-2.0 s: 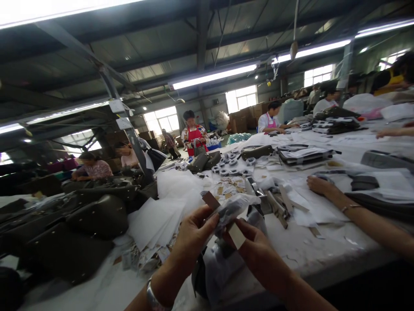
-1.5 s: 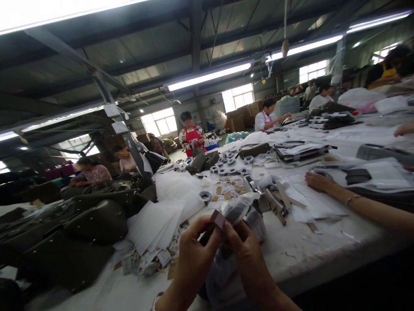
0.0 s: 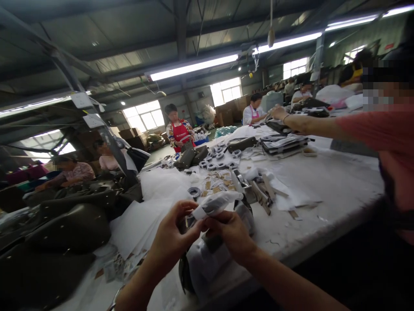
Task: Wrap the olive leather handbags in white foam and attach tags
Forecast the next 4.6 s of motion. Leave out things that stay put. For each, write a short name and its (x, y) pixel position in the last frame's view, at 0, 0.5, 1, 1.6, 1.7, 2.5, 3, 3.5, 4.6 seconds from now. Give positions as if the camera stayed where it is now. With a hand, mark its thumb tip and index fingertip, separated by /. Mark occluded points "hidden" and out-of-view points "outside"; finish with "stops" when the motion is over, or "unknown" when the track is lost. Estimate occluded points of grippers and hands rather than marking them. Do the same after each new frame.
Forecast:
olive handbag wrapped in white foam: (212, 251) (211, 232) (205, 221) (205, 227) (206, 228) (201, 244) (199, 245) (203, 245) (203, 245)
small cardboard strip: (199, 213) (183, 196) (188, 202) (189, 201) (187, 201) (192, 203) (191, 206) stops
left hand: (203, 221)/(198, 209) (188, 198)/(178, 191) (193, 205)/(182, 201) (193, 205)/(182, 200) (193, 205)/(182, 200) (195, 209)/(186, 202) (194, 212)/(186, 203) (196, 213)/(187, 203) (195, 213)/(189, 204)
right hand: (204, 219)/(202, 221) (248, 181)/(247, 185) (244, 177)/(245, 181) (249, 197)/(252, 200) (250, 198)/(253, 202) (205, 216)/(204, 219) (198, 209)/(200, 218) (202, 211)/(200, 218) (204, 218)/(200, 219)

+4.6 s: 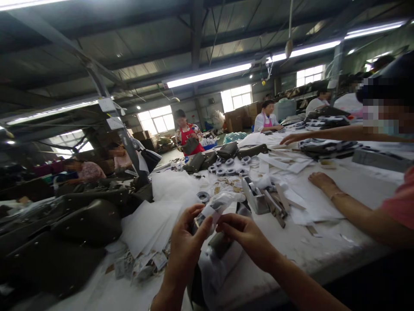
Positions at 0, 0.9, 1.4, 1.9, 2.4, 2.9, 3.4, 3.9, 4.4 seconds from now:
olive handbag wrapped in white foam: (219, 251) (224, 253) (224, 251) (219, 242) (236, 235) (226, 262) stops
small cardboard strip: (208, 212) (221, 219) (221, 219) (217, 204) (243, 200) (234, 201) stops
hang tag with string: hidden hidden hidden hidden hidden hidden (177, 236) (215, 234) (229, 235)
left hand: (211, 217)/(203, 207) (224, 227)/(217, 216) (222, 229)/(209, 206) (203, 266)/(194, 247) (187, 246)/(189, 243) (174, 230)/(171, 235) (161, 194)/(161, 198) (185, 192)/(184, 195) (226, 242)/(221, 236)
right hand: (220, 223)/(214, 223) (220, 226)/(220, 226) (226, 212)/(217, 213) (243, 242)/(241, 229) (243, 249)/(239, 238) (245, 259)/(239, 252) (213, 236)/(207, 226) (205, 233)/(202, 223) (223, 239)/(225, 227)

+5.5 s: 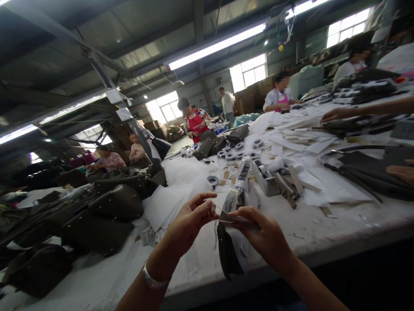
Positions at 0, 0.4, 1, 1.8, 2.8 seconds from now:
hang tag with string: (238, 221) (231, 226) (275, 263) (245, 226) (223, 217)
left hand: (211, 202)/(215, 196) (216, 202)/(220, 187) (222, 212)/(225, 205) (222, 216)/(223, 218) (223, 217)/(225, 209)
right hand: (235, 223)/(234, 216) (233, 234)/(237, 215) (251, 229)/(246, 232) (233, 219)/(230, 223) (226, 219)/(217, 193)

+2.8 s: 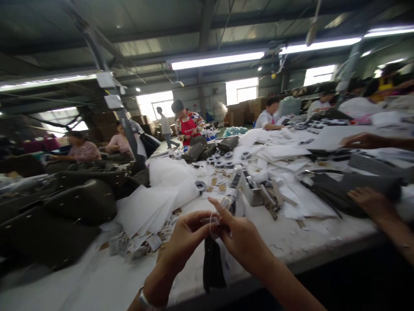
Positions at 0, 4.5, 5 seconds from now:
olive handbag with gold clasp: hidden (206, 152) (225, 202)
right hand: (217, 227)/(211, 199) (205, 146)/(207, 146) (228, 201)/(244, 193)

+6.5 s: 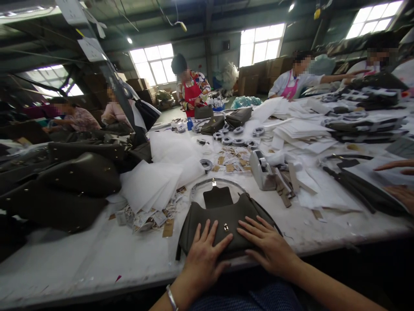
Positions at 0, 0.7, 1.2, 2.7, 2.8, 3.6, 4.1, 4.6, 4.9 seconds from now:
left hand: (224, 264)/(231, 235) (228, 256)/(231, 233) (228, 257)/(231, 233) (228, 258)/(227, 234) (228, 259)/(228, 237) (226, 271)/(227, 253) (217, 225)/(222, 216) (218, 226)/(223, 216) (220, 229)/(224, 217)
right hand: (250, 250)/(237, 231) (225, 225)/(223, 228) (221, 227)/(218, 225) (223, 242)/(214, 234) (227, 234)/(217, 224) (230, 243)/(215, 219) (232, 243)/(220, 219) (234, 243)/(227, 232) (232, 240)/(225, 230)

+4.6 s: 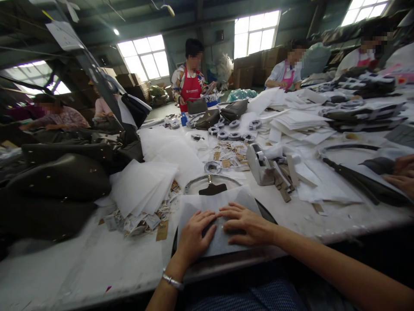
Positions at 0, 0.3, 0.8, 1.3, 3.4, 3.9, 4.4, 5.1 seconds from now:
olive handbag with gold clasp: (219, 223) (219, 223) (219, 223) (219, 223) (219, 223) (224, 238) (224, 244) (227, 248)
white foam sheet: (219, 223) (219, 222) (219, 223) (219, 225) hidden (216, 209) (216, 214) (222, 224)
right hand: (231, 246)/(224, 233) (230, 242)/(222, 231) (230, 238)/(224, 229) (230, 236)/(223, 233) unknown

